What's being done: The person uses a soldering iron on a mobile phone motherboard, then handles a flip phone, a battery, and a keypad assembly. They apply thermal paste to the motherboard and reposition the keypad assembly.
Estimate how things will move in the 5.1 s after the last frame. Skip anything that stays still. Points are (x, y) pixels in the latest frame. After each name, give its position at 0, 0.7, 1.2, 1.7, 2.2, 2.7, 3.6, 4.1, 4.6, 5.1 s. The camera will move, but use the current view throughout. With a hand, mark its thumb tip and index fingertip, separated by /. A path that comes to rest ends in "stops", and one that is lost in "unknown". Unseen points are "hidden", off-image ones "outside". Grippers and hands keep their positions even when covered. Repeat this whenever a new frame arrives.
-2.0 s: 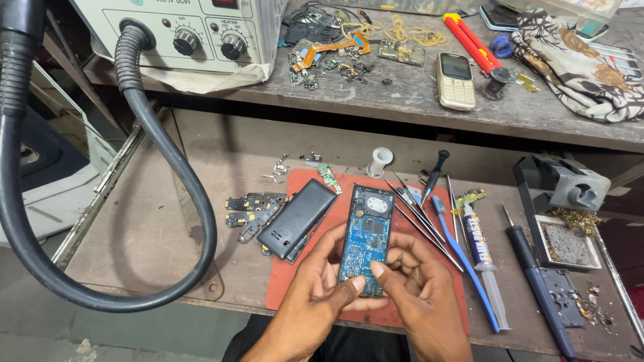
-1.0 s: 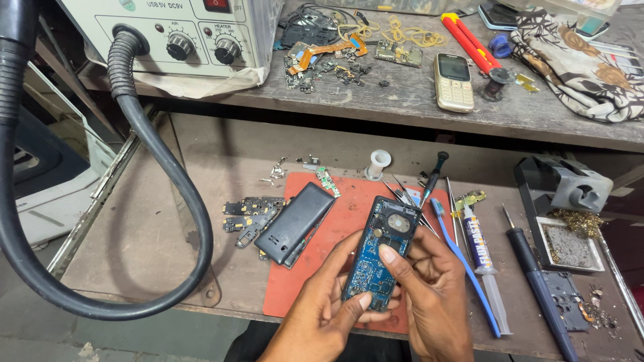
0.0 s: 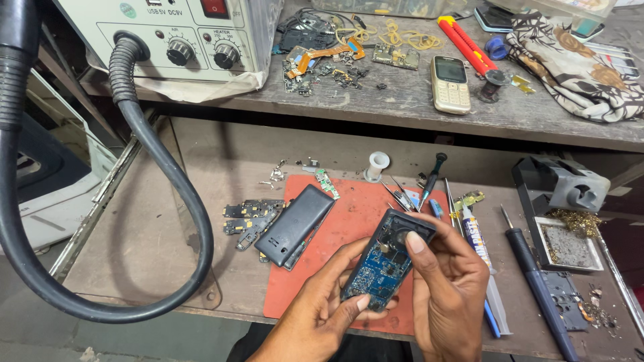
black keypad phone with exposed blue motherboard: (387, 260) (387, 263) (382, 270) (395, 255) (400, 256) (389, 251) (387, 254) (387, 252) (389, 255) (384, 252)
left hand: (368, 299)/(373, 241) (368, 298)/(381, 253) (369, 277)/(378, 245) (364, 273)/(358, 251) (364, 281)/(362, 244) (348, 260)/(353, 231) (345, 258)/(352, 233) (345, 256)/(352, 232) (349, 263)/(354, 233) (344, 258)/(350, 232)
right hand: (413, 240)/(411, 219) (400, 253)/(409, 232) (368, 285)/(386, 259) (450, 247)/(456, 225) (451, 240)/(444, 222) (427, 249)/(438, 222) (393, 253)/(431, 215) (424, 251)/(442, 233) (428, 252)/(458, 227) (429, 247)/(438, 215)

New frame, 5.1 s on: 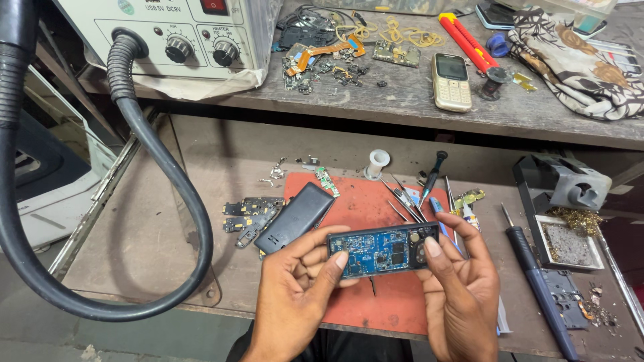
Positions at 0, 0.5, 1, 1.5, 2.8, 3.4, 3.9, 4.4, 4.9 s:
black keypad phone with exposed blue motherboard: (384, 250) (381, 253) (372, 245) (378, 247) (382, 255) (384, 258) (381, 258) (381, 258) (378, 254)
left hand: (344, 256)/(350, 230) (343, 261)/(347, 231) (336, 249)/(339, 222) (365, 295)/(364, 259) (357, 294)/(371, 284) (365, 293)/(371, 285) (364, 285)/(362, 278) (363, 288)/(362, 280) (364, 289)/(355, 260)
right hand: (430, 245)/(439, 213) (418, 246)/(434, 217) (427, 245)/(416, 217) (423, 248)/(419, 217) (440, 239)/(422, 216) (433, 238)/(426, 222) (441, 246)/(428, 217) (449, 245)/(428, 218) (436, 240)/(415, 213)

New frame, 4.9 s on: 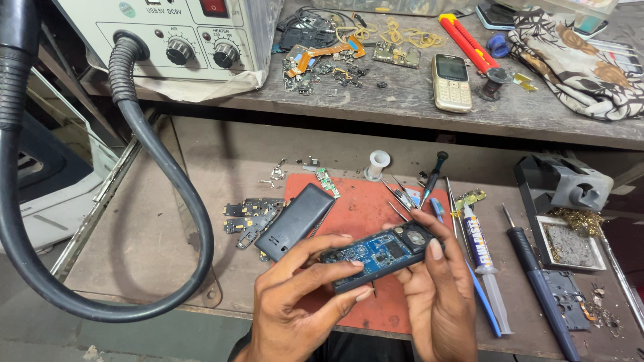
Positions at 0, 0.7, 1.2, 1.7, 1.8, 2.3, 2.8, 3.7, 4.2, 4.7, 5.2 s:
black keypad phone with exposed blue motherboard: (378, 256) (392, 253) (396, 253) (403, 254) (409, 256) (404, 261) (417, 288) (420, 289) (421, 301) (386, 230) (395, 216)
left hand: (364, 292)/(356, 263) (331, 250)/(352, 252) (339, 260)/(354, 254) (382, 284)/(387, 256) (382, 285)/(389, 259) (380, 287)/(388, 265) (394, 324)/(408, 301) (405, 335)/(405, 308) (404, 361)/(405, 337) (377, 322)/(376, 309) (345, 261)/(364, 245)
right hand: (437, 242)/(415, 215) (462, 241)/(429, 239) (462, 234)/(429, 233) (446, 235)/(396, 221) (439, 241)/(387, 226) (432, 296)/(421, 266) (447, 323)/(433, 303) (470, 330)/(445, 298) (486, 343)/(458, 316) (459, 267)/(415, 220) (417, 266)/(419, 219)

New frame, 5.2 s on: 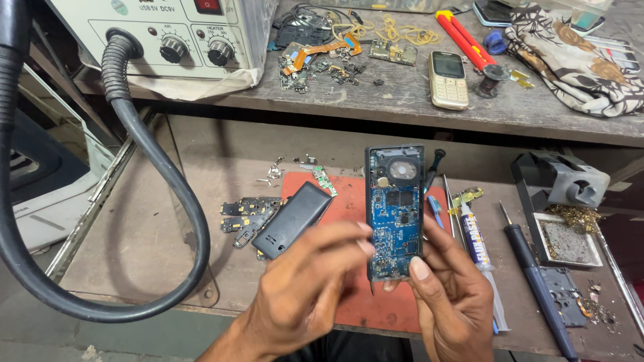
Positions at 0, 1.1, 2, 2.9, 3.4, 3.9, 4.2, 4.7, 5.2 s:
black keypad phone with exposed blue motherboard: (394, 214) (392, 209) (383, 240) (381, 232) (388, 227) (399, 225) (397, 223) (407, 220) (418, 217)
left hand: (344, 258)/(363, 242) (366, 259)/(371, 227) (370, 245)/(384, 234) (370, 264)/(376, 215) (374, 265)/(377, 224) (381, 265)/(381, 229) (381, 261)/(379, 231) (385, 261)/(389, 232) (319, 241)/(290, 188)
right hand: (416, 264)/(419, 217) (405, 266)/(404, 228) (419, 258)/(381, 247) (403, 272)/(387, 254) (403, 272)/(390, 248) (404, 272)/(399, 248) (402, 270)/(399, 244) (410, 271)/(410, 242) (417, 265)/(419, 240)

